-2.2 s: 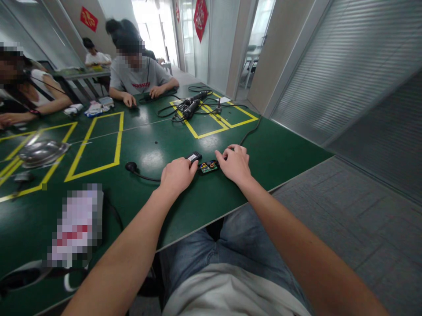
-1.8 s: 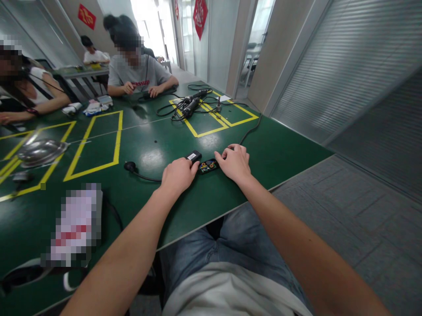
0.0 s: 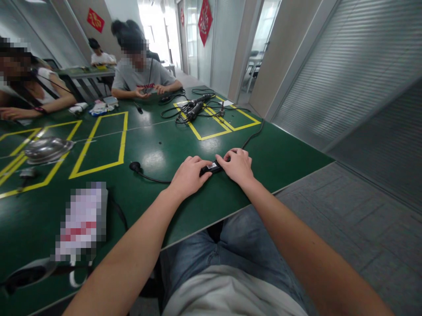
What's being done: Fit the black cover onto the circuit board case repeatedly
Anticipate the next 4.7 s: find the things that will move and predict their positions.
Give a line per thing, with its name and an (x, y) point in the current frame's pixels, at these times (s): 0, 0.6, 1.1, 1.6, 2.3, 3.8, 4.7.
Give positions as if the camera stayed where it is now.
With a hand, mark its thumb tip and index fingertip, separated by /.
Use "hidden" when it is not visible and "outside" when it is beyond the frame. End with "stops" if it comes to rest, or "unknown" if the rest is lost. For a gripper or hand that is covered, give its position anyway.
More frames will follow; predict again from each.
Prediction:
black cover with white label: (210, 167) (199, 157) (195, 160) (195, 160) (198, 157) (210, 168) (198, 161)
left hand: (209, 173)/(212, 165) (196, 162)/(194, 152) (201, 165)/(194, 172) (199, 165)/(193, 171) (196, 163)/(195, 153) (209, 174)/(213, 165) (198, 163)/(196, 171)
right hand: (216, 156)/(223, 164) (223, 154)/(222, 162) (220, 155)/(222, 165) (218, 155)/(223, 164) (224, 151)/(223, 161) (219, 156)/(222, 164) (224, 156)/(220, 161)

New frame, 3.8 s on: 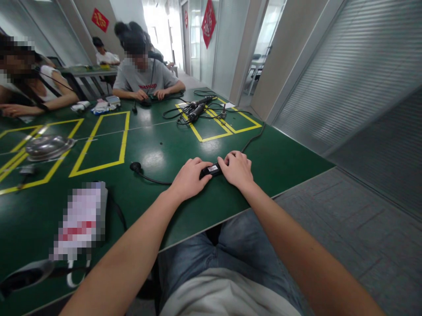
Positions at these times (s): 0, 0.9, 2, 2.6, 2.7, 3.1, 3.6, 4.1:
black cover with white label: (210, 169) (198, 162) (198, 162) (200, 159) (206, 160) (210, 169) stops
left hand: (209, 176)/(213, 167) (199, 164)/(196, 172) (199, 168)/(195, 174) (197, 165)/(196, 158) (202, 167)/(201, 158) (208, 176)/(209, 168) stops

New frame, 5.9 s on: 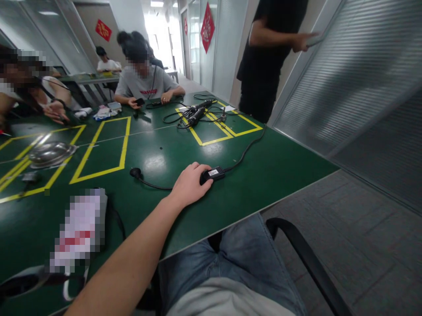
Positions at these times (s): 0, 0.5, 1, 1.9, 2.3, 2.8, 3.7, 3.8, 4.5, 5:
black cover with white label: (212, 174) (212, 174) (213, 171) (211, 175) (211, 173) (196, 166) (197, 165) (198, 165) (197, 166) (200, 163)
left hand: (209, 181)/(211, 173) (210, 181)/(211, 173) (210, 180)/(213, 174) (210, 181)/(211, 173) (210, 178)/(210, 167) (193, 171)/(192, 164) (202, 168)/(198, 178) (202, 168)/(198, 178) (201, 172)/(194, 179) (199, 168)/(199, 159)

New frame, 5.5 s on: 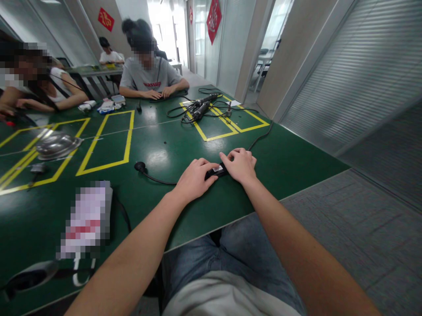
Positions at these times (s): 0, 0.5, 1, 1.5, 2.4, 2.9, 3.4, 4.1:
black cover with white label: (216, 169) (214, 168) (203, 161) stops
left hand: (215, 177)/(219, 167) (214, 173)/(215, 161) (199, 166)/(199, 161) (205, 166)/(201, 174) (213, 172)/(204, 179) (214, 174)/(205, 179) (216, 176)/(206, 178) (214, 172)/(206, 177)
right hand: (220, 154)/(225, 164) (225, 151)/(225, 162) (226, 153)/(226, 164) (226, 153)/(225, 163) (224, 152)/(225, 165) (226, 148)/(223, 163) (222, 150)/(228, 167) (229, 148)/(226, 161)

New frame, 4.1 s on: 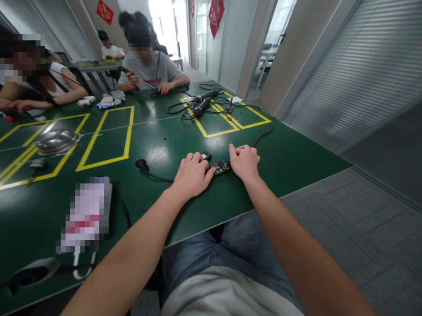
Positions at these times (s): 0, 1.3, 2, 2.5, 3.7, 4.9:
left hand: (214, 169)/(207, 174) (208, 165)/(203, 169) (208, 171)/(206, 168) (205, 173)/(210, 170) (206, 177)/(210, 172) (198, 170)/(200, 170)
right hand: (230, 145)/(227, 158) (221, 152)/(220, 162) (221, 153)/(223, 164) (226, 149)/(223, 161) (222, 148)/(222, 161) (218, 152)/(223, 162)

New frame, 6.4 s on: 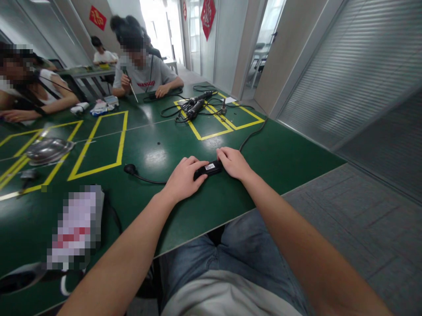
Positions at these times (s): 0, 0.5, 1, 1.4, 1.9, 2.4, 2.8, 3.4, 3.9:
black cover with white label: (208, 169) (207, 168) (191, 159) (192, 158) (192, 158) (191, 158) (191, 160) (207, 168) (209, 168)
left hand: (204, 175)/(209, 165) (205, 174)/(208, 163) (187, 163)/(186, 157) (198, 165)/(193, 174) (194, 162)/(191, 172) (194, 165)/(190, 175) (189, 165)/(190, 158) (205, 175)/(210, 165) (208, 175)/(212, 166)

